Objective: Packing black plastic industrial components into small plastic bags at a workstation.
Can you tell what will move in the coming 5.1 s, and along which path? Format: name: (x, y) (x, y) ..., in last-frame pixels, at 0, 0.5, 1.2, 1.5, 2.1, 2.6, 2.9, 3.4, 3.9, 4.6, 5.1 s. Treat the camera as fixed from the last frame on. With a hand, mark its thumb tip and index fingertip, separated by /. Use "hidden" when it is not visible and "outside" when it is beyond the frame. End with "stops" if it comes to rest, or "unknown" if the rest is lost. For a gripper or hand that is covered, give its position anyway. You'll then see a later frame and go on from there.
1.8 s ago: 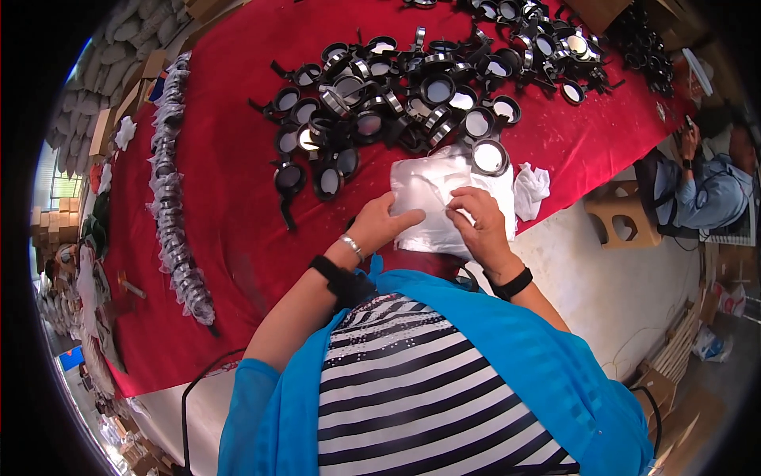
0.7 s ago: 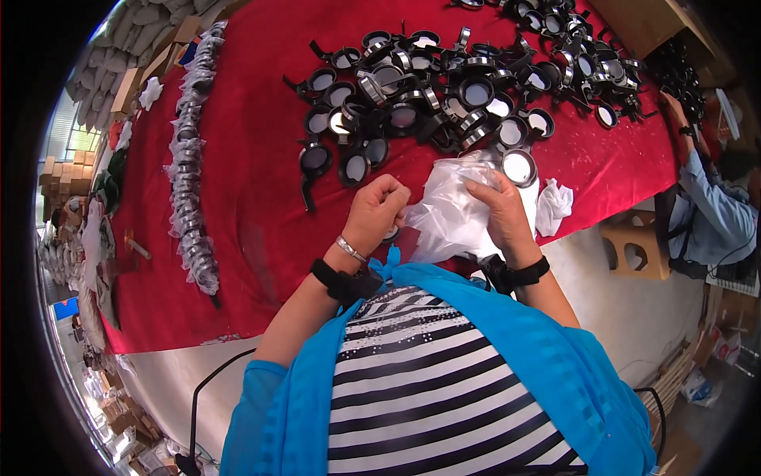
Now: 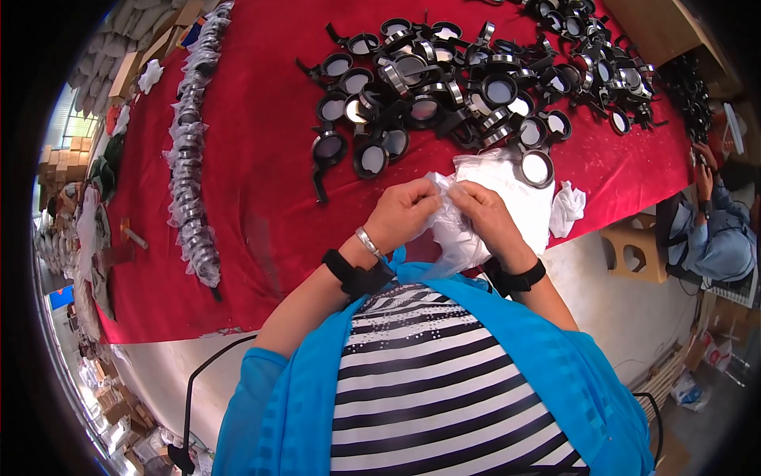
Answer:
black round lid with metal band: hidden hidden (404, 218) (386, 219) (346, 211) (363, 237) (364, 244) (345, 224) (337, 203) (349, 228) (284, 254)
small clear plastic bag: (449, 212) (429, 222) (439, 220) (430, 213) (388, 207) (361, 208) (357, 221) (344, 217) (329, 217) (333, 235) (289, 250)
small clear plastic bag: hidden hidden (470, 279) (461, 277) (435, 269) (415, 270) (411, 275) (390, 261) stops
left hand: (439, 203)/(436, 206) (426, 210)/(423, 217) (401, 241)/(394, 225) (385, 252)/(379, 228) (336, 250)/(343, 229) (345, 243)/(342, 214) (342, 250)/(357, 228) (346, 233)/(336, 218) (333, 220)/(325, 207) (280, 210)/(291, 209) (281, 266)/(277, 258)
right hand: (451, 188)/(449, 208) (440, 196)/(443, 211) (460, 226)/(454, 214) (449, 224)/(445, 215) (414, 207)/(413, 213) (394, 214)/(385, 215) (392, 221)/(382, 224) (365, 238)/(370, 234) (336, 271)/(320, 254) (378, 225)/(370, 205) (349, 241)/(346, 214)

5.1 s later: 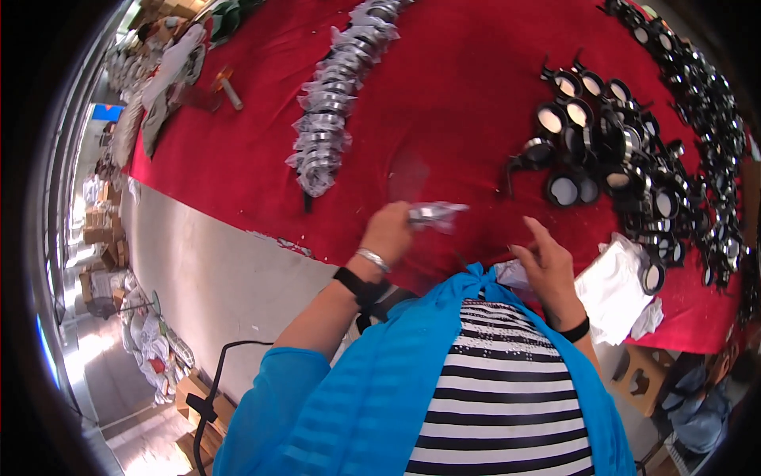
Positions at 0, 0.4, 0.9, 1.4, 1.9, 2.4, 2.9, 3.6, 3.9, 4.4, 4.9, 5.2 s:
black round lid with metal band: (428, 215) (323, 180) stops
black round lid with metal band: (537, 152) (537, 152) (537, 152) (537, 152) (537, 152) (537, 152) (533, 152) (479, 186) (461, 174) (522, 239) (523, 231) (529, 238)
small clear plastic bag: (436, 215) (327, 188) stops
small clear plastic bag: (512, 276) (512, 276) (520, 261) (509, 252) (522, 264) (549, 259) (550, 255) (544, 235) (537, 236) (535, 253) (530, 254) (525, 266)
left hand: (407, 222)/(408, 212) (308, 187)/(304, 181) (475, 215)/(474, 181) (530, 218)/(526, 218) (543, 252)/(537, 246) (539, 230)/(529, 233) (516, 179)/(519, 163) (464, 232)/(456, 201) (441, 208)/(445, 191) (485, 252)/(505, 236) (491, 233)/(500, 212) (497, 232)/(509, 235)
right hand: (517, 249)/(527, 224) (515, 256)/(517, 243) (575, 209)/(549, 210) (550, 243)/(537, 234) (555, 234)/(549, 244) (590, 251)/(589, 252) (572, 261)/(563, 267) (566, 240)/(557, 245) (564, 240)/(552, 245) (551, 231)/(541, 232) (556, 233)/(549, 236) (556, 235)/(547, 238)

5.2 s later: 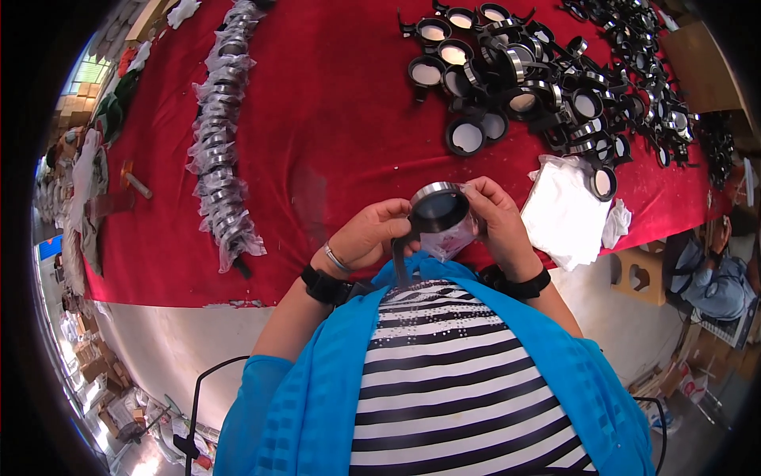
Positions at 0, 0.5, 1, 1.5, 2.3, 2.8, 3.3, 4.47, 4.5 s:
black round lid with metal band: (438, 207) (446, 200) (435, 193) (410, 208) (236, 248) (244, 260) stops
small clear plastic bag: (451, 234) (453, 197) (420, 205) (361, 205) (242, 252) (244, 265) stops
small clear plastic bag: hidden hidden hidden hidden hidden (558, 209) (552, 212) (559, 191) (558, 187)
left hand: (406, 213)/(423, 209) (430, 213)/(432, 192) (420, 208)/(417, 191) (412, 224)/(407, 192) (234, 254)/(231, 246) (309, 204)/(307, 186) (448, 220)/(454, 206) (555, 174)/(557, 163) (552, 171)/(552, 159)
right hand: (472, 189)/(464, 195) (428, 225)/(426, 218) (460, 196)/(464, 168) (424, 211)/(424, 193) (467, 212)/(467, 204) (565, 221)/(573, 223) (558, 221)/(564, 222) (588, 200)/(574, 191) (587, 198)/(575, 190)

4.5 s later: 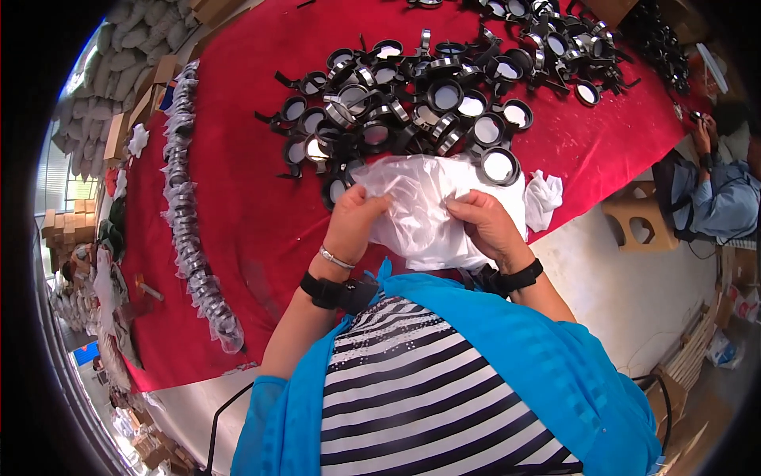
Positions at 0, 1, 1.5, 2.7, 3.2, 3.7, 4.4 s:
black round lid with metal band: (337, 192) (337, 192) (337, 192) (346, 198) (342, 240) (336, 230) (339, 208)
small clear plastic bag: (411, 206) (418, 216) (386, 212) (407, 248) (392, 254) (335, 206) (337, 227)
left hand: (389, 197)/(392, 184) (381, 191)/(379, 202) (370, 207)/(370, 212) (375, 216)/(378, 200) (340, 249)/(344, 237) (340, 245)/(348, 224) (333, 220)/(328, 217)
right hand: (454, 200)/(444, 196) (439, 182)/(434, 183) (411, 206)/(411, 199) (422, 215)/(420, 215) (410, 216)/(405, 215) (364, 217)/(357, 219) (350, 272)/(341, 267)

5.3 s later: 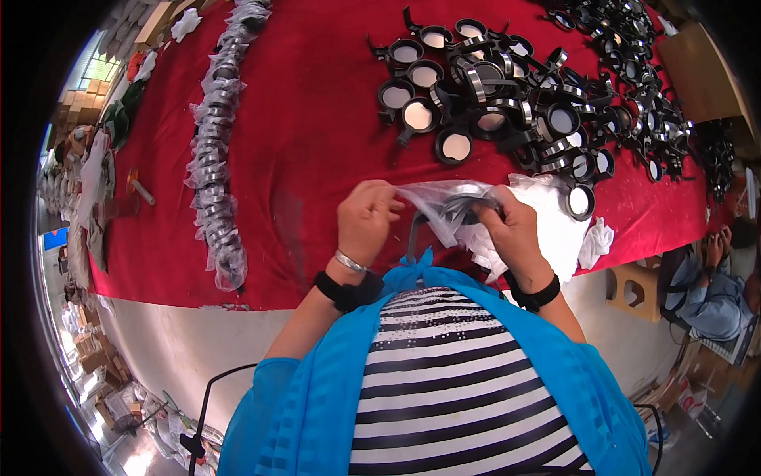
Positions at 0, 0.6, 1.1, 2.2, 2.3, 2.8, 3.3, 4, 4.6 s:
black round lid with metal band: (467, 205) (414, 224) (354, 249) (235, 275) stops
black round lid with metal band: (417, 115) (417, 115) (417, 115) (417, 115) (417, 115) (417, 115) (417, 115) (412, 140) (362, 141)
small clear plastic bag: (442, 207) (407, 237) (355, 254) (234, 276) stops
small clear plastic bag: (480, 248) hidden hidden (353, 249) (364, 259) (384, 197) (424, 205) (460, 185) (421, 188)
left hand: (388, 190)/(397, 190) (399, 241)/(394, 233) (350, 247)/(347, 247) (400, 235)/(389, 189) (414, 229)/(413, 207) (379, 177)/(373, 168) (418, 210)/(406, 216) (409, 181)/(393, 168) (359, 183)/(354, 152)
right hand: (477, 209)/(482, 202) (436, 227)/(437, 212) (382, 251)/(377, 234) (418, 205)/(415, 202) (417, 191)/(412, 193) (436, 202)/(438, 209) (474, 188)/(466, 195) (506, 195)/(502, 201) (472, 187)/(471, 196)

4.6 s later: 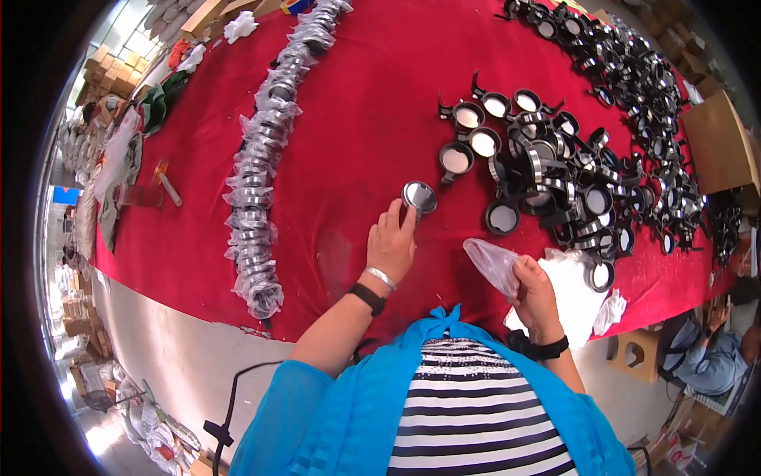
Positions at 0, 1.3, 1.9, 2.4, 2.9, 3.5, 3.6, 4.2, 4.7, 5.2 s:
black round lid with metal band: (419, 198) (483, 250) (484, 263) (485, 254) (405, 158) (347, 58) (348, 60) (340, 51) stops
small clear plastic bag: (493, 267) (484, 256) (467, 273) (446, 232) (387, 148) (341, 56) (344, 58) (337, 51) stops
left hand: (409, 237)/(410, 207) (468, 264)/(475, 244) (458, 262)/(464, 257) (482, 264)/(483, 240) (391, 169)/(391, 159) (335, 61)/(335, 59) (337, 64)/(337, 62) (329, 79)/(324, 67) (375, 207)/(380, 202) (482, 277)/(487, 270)
right hand: (519, 260)/(517, 268) (464, 302)/(464, 297) (489, 273)/(490, 255) (488, 262)/(491, 246) (470, 263)/(476, 243) (463, 284)/(471, 272) (466, 276)/(474, 269) (466, 280)/(473, 274) (550, 305)/(555, 311) (564, 310)/(564, 311)

